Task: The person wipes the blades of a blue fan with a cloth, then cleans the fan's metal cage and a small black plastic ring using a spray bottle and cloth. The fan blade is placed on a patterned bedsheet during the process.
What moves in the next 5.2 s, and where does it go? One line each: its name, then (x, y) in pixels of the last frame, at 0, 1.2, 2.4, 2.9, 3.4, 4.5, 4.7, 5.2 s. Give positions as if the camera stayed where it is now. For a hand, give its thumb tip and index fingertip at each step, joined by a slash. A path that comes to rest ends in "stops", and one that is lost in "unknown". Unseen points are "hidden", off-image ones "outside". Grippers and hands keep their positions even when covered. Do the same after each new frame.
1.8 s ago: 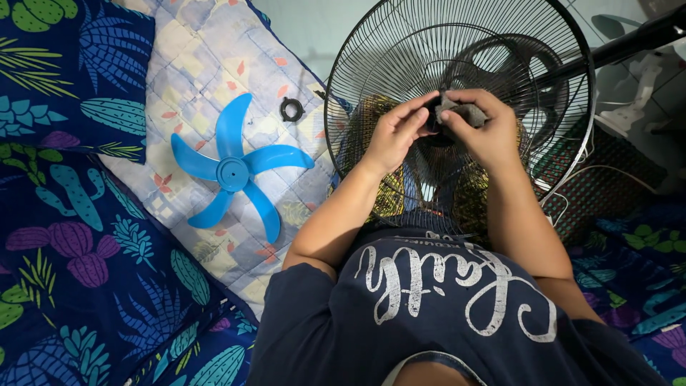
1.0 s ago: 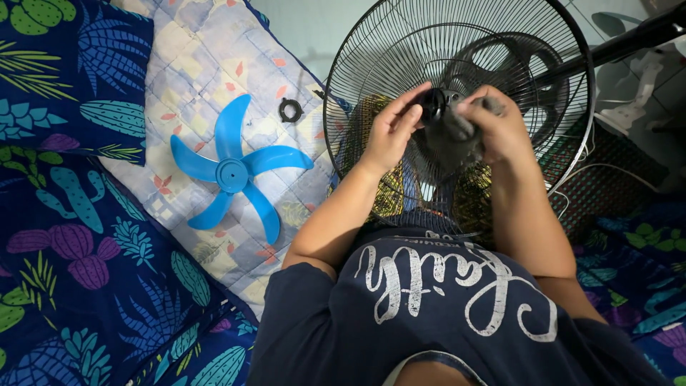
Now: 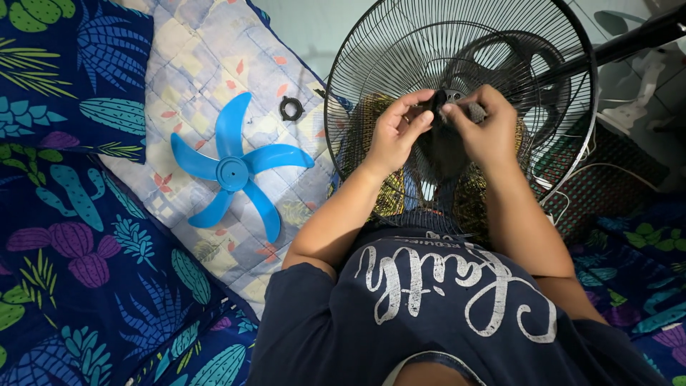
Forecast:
round black fan blade cap: (437, 104) (433, 103) (451, 117) (451, 120) (432, 104) stops
gray cleaning cloth: (452, 134) (451, 123) (460, 133) (463, 128) (453, 119) (451, 124) (452, 129) (449, 119)
left hand: (429, 116)/(432, 96) (427, 112)/(427, 84) (450, 141)/(452, 102) (449, 142)/(454, 103) (419, 108)/(430, 85) (417, 110)/(425, 86) (413, 106)/(428, 88) (414, 107)/(428, 95)
right hand: (448, 110)/(464, 112) (452, 104)/(454, 97) (462, 100)/(468, 106) (465, 102)/(471, 107) (459, 102)/(457, 96) (438, 121)/(447, 108) (442, 120)/(448, 109) (445, 110)/(455, 93)

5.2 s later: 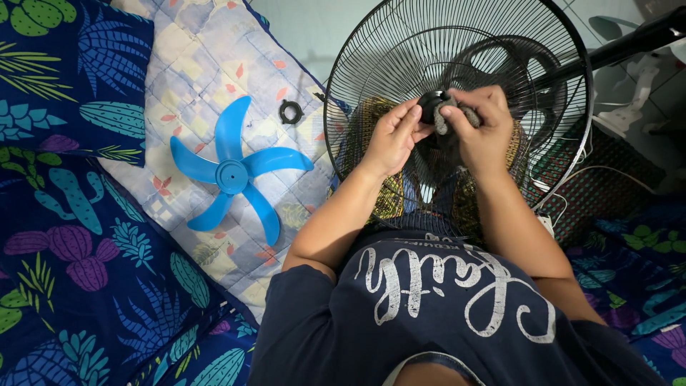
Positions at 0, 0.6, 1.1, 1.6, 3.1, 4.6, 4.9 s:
gray cleaning cloth: (450, 122) (454, 127) (454, 129) (455, 129) (444, 110) (459, 95) (442, 102)
left hand: (416, 110)/(430, 98) (426, 118)/(438, 102) (434, 124)/(443, 104) (429, 121)/(441, 107) (433, 124)/(438, 110) (414, 112)/(425, 102) (420, 115)/(430, 105)
right hand: (446, 113)/(456, 96) (457, 103)/(460, 105) (457, 103)/(459, 106) (460, 105)/(466, 108) (450, 109)/(452, 100) (473, 100)/(477, 91) (444, 119)/(448, 102)

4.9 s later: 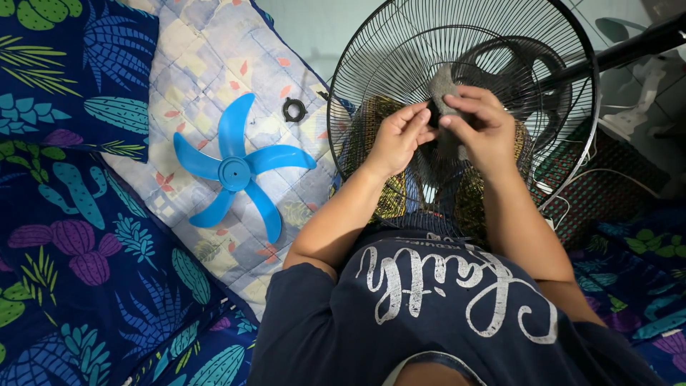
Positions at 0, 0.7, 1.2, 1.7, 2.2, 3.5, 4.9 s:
round black fan blade cap: (434, 114) (432, 112) (296, 106) (263, 122) (274, 126) hidden (266, 132)
black plastic ring nut: (294, 109) (294, 109) (294, 109) (294, 109) (294, 109) (294, 101) (419, 109)
gray cleaning cloth: (446, 102) (445, 128) (389, 134) (382, 141) (389, 140) (390, 134) (436, 116)
left hand: (422, 115)/(433, 104) (413, 112)/(422, 104) (284, 115)/(289, 103) (261, 130)/(254, 117) (270, 127)/(271, 118) (309, 112)/(277, 91) (427, 125)/(422, 90)
right hand: (448, 119)/(452, 102) (455, 98)/(455, 92) (396, 125)/(398, 114) (389, 133)/(392, 124) (396, 136)/(399, 126) (395, 132)/(400, 121) (448, 105)/(448, 87)

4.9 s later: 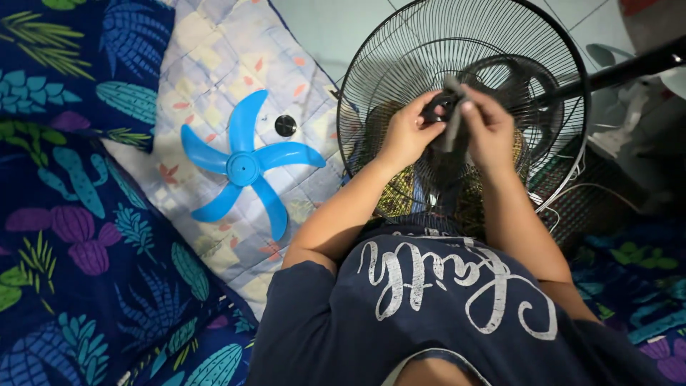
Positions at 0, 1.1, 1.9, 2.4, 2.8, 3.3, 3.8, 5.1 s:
black plastic ring nut: (437, 109) (445, 113) (446, 112) (446, 112) (446, 112) (451, 115) (452, 118) (443, 114)
gray cleaning cloth: (453, 116) (452, 99) (455, 93) (454, 91) (451, 94) (471, 108) (454, 111) (447, 99)
left hand: (444, 125)/(442, 91) (445, 129)/(441, 109) (447, 126)/(441, 109) (445, 128)/(439, 112) (441, 128)/(435, 112) (449, 130)/(441, 112) (453, 133)/(448, 120) (445, 126)/(446, 116)
right hand: (466, 106)/(466, 90) (456, 119)/(460, 93) (464, 115)/(460, 92) (467, 114)/(458, 92) (465, 113)/(455, 91) (492, 99)/(486, 83) (469, 112)/(465, 107) (455, 116)/(450, 110)

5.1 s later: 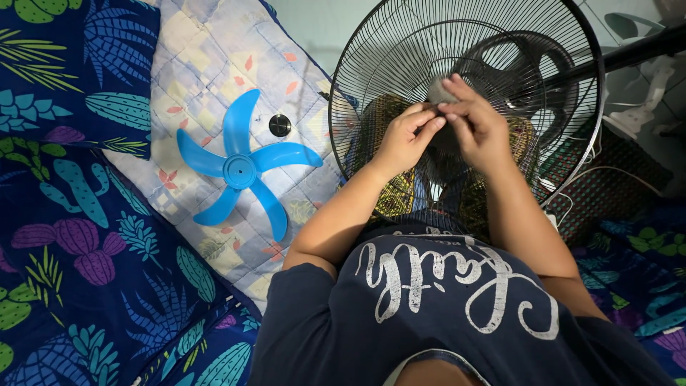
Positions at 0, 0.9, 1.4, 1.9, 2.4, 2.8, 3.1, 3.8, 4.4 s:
black plastic ring nut: (439, 109) (451, 105) (449, 106) (446, 113) (452, 109) (440, 110) (449, 108) (438, 107) (442, 95)
gray cleaning cloth: (443, 94) (454, 99) (462, 111) (446, 103) (455, 112) (445, 99) (452, 95) (441, 95) (453, 118)
left hand: (442, 123)/(444, 111) (442, 125)/(449, 109) (438, 119)/(446, 117) (444, 126)/(443, 116) (440, 128)/(447, 114) (439, 123)/(439, 112) (440, 123)/(439, 109) (440, 118)/(436, 106) (430, 111)/(445, 107)
right hand: (452, 111)/(447, 105) (465, 104)/(464, 89) (478, 99)/(479, 87) (457, 105)/(459, 96) (471, 100)/(470, 87) (456, 108)/(454, 100) (465, 97)/(459, 89) (454, 106)/(449, 98) (467, 96)/(465, 77)

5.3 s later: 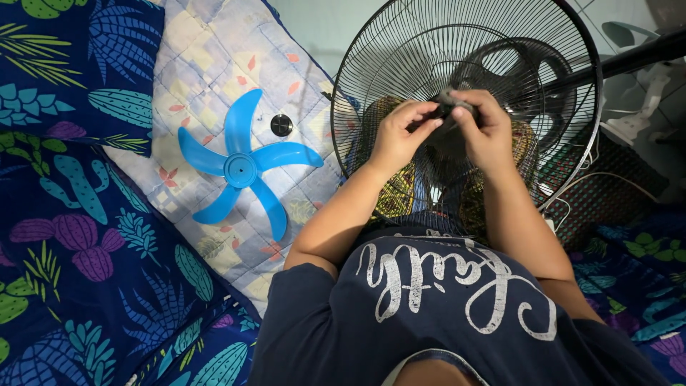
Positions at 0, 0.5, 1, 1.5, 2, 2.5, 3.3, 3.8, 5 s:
gray cleaning cloth: (454, 106) (451, 130) (452, 129) (467, 122) (453, 121) (451, 114) (446, 114) (451, 120) (451, 102)
left hand: (438, 123)/(436, 108) (440, 128)/(437, 113) (440, 130)/(439, 110) (440, 120)/(438, 108) (444, 124)/(443, 112) (430, 109)/(430, 102) (431, 111)/(426, 116) (427, 106)/(429, 94) (431, 109)/(442, 90)
right hand: (459, 110)/(459, 98) (461, 111)/(464, 107) (452, 117)/(461, 111) (495, 103)/(490, 96) (467, 107)/(468, 93) (460, 113)/(468, 81) (458, 110)/(464, 85) (457, 115)/(465, 99) (441, 116)/(445, 108)

